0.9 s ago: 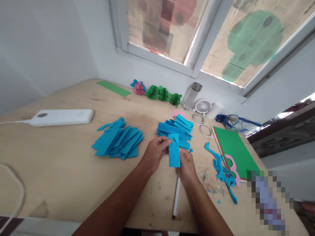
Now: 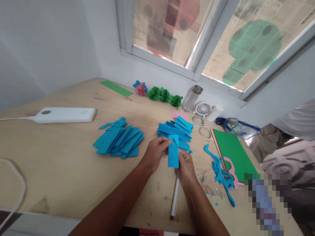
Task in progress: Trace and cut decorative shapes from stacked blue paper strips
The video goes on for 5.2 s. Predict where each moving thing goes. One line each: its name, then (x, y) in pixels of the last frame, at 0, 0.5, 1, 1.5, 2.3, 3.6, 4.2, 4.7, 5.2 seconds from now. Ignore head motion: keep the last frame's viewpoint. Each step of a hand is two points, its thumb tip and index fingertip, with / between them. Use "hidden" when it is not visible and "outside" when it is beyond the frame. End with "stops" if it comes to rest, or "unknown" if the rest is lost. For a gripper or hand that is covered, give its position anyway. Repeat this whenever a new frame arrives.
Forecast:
folded blue paper strip with traced pattern: (173, 151) (173, 151) (170, 154) (168, 155) (167, 156) (165, 158) (164, 159) (169, 144) (171, 141)
small black thread snips: (178, 149) (178, 148) (176, 149) (176, 149) (175, 149) (175, 150) (175, 150) (180, 150) (188, 143)
left hand: (174, 141)/(170, 145) (174, 141)/(170, 145) (173, 141)/(169, 145) (173, 141)/(169, 145) (172, 141)/(169, 144) (172, 143)/(168, 146) (172, 144)/(168, 147) (167, 135)/(163, 137) (178, 144)/(173, 145)
right hand: (177, 149)/(173, 158) (177, 149)/(173, 160) (176, 149)/(176, 162) (176, 149)/(177, 162) (176, 149)/(176, 163) (175, 149)/(176, 162) (175, 149)/(173, 160) (173, 152)/(175, 157) (187, 146)/(181, 150)

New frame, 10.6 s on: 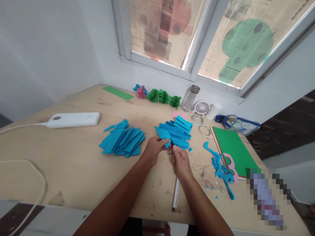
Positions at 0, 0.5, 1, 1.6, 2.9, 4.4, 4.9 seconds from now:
folded blue paper strip with traced pattern: (164, 136) (164, 136) (166, 136) (165, 137) (166, 137) (173, 143) (173, 146)
small black thread snips: (173, 146) (172, 146) (173, 146) (172, 146) (171, 147) (184, 143) (184, 143)
left hand: (172, 141)/(168, 143) (170, 140)/(168, 141) (171, 140)/(169, 142) (170, 140)/(168, 142) (170, 142)/(168, 143) (178, 146)/(174, 148) (175, 143)/(173, 144)
right hand: (174, 145)/(170, 154) (174, 146)/(170, 154) (174, 145)/(170, 154) (174, 145)/(170, 155) (172, 147)/(170, 156) (179, 143)/(177, 146) (180, 144)/(180, 152)

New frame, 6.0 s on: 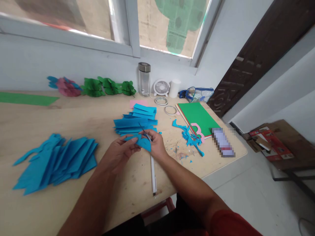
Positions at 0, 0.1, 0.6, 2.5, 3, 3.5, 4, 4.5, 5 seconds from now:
folded blue paper strip with traced pattern: (141, 142) (141, 141) (139, 139) (125, 137) (128, 137) (121, 135) (124, 138) stops
small black thread snips: (145, 132) (145, 131) (142, 130) (146, 132) (147, 131) (140, 146) (139, 150) stops
left hand: (140, 139)/(138, 137) (139, 138)/(138, 136) (134, 137)/(134, 136) (120, 134)/(118, 135) (120, 135)/(122, 134) (113, 130)/(118, 131) (119, 133)/(120, 133) (118, 134)/(118, 135) (123, 134)/(122, 140)
right hand: (137, 137)/(139, 136) (137, 137)/(140, 132) (135, 141)/(137, 131) (137, 139)/(140, 139) (138, 139)/(144, 142) (138, 136)/(132, 149) (136, 137)/(130, 151) (135, 139)/(131, 150) (133, 139)/(133, 149)

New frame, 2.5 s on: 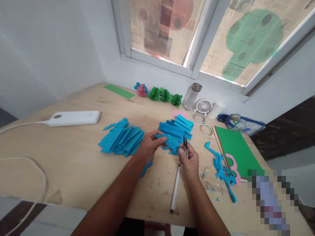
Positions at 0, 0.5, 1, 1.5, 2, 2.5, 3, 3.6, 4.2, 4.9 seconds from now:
small black thread snips: (186, 146) (186, 145) (179, 156) (177, 159) (176, 159) stops
left hand: (169, 139)/(166, 138) (170, 140)/(170, 139) (168, 134)/(168, 136) (169, 138)/(168, 138) (169, 138)/(167, 139) (171, 140)/(169, 145) (172, 141)/(167, 146) (172, 141)/(168, 146) (172, 141)/(167, 147) (170, 142)/(165, 147)
right hand: (178, 148)/(178, 149) (177, 148)/(180, 154) (181, 146)/(170, 155) (179, 146)/(168, 156) (176, 148)/(169, 155) (175, 147)/(170, 156) (175, 147)/(169, 156) (174, 147)/(170, 155) (174, 147)/(169, 156) (173, 149)/(169, 159)

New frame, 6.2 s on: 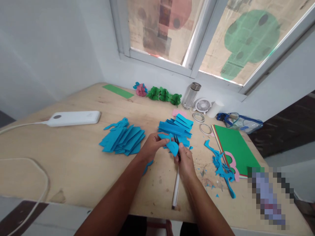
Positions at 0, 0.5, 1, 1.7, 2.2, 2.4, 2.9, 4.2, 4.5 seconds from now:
folded blue paper strip with traced pattern: (170, 144) (174, 138) (169, 133) (167, 133) (166, 133) (167, 133) (167, 134) (164, 135) (164, 135)
small black thread snips: (177, 145) (187, 141) (181, 144) (176, 146) (176, 146) stops
left hand: (171, 140)/(170, 140) (174, 139)/(173, 140) (171, 136)/(167, 135) (170, 135)/(168, 134) (170, 135)/(168, 135) (170, 136)/(167, 134) (171, 136)/(168, 136) stops
right hand: (181, 143)/(177, 159) (180, 144)/(182, 150) (184, 142)/(175, 147) (177, 143)/(173, 152) (176, 143)/(172, 152) (176, 143)/(172, 151) (177, 143)/(172, 151) (175, 144)/(171, 153) (176, 144)/(171, 154)

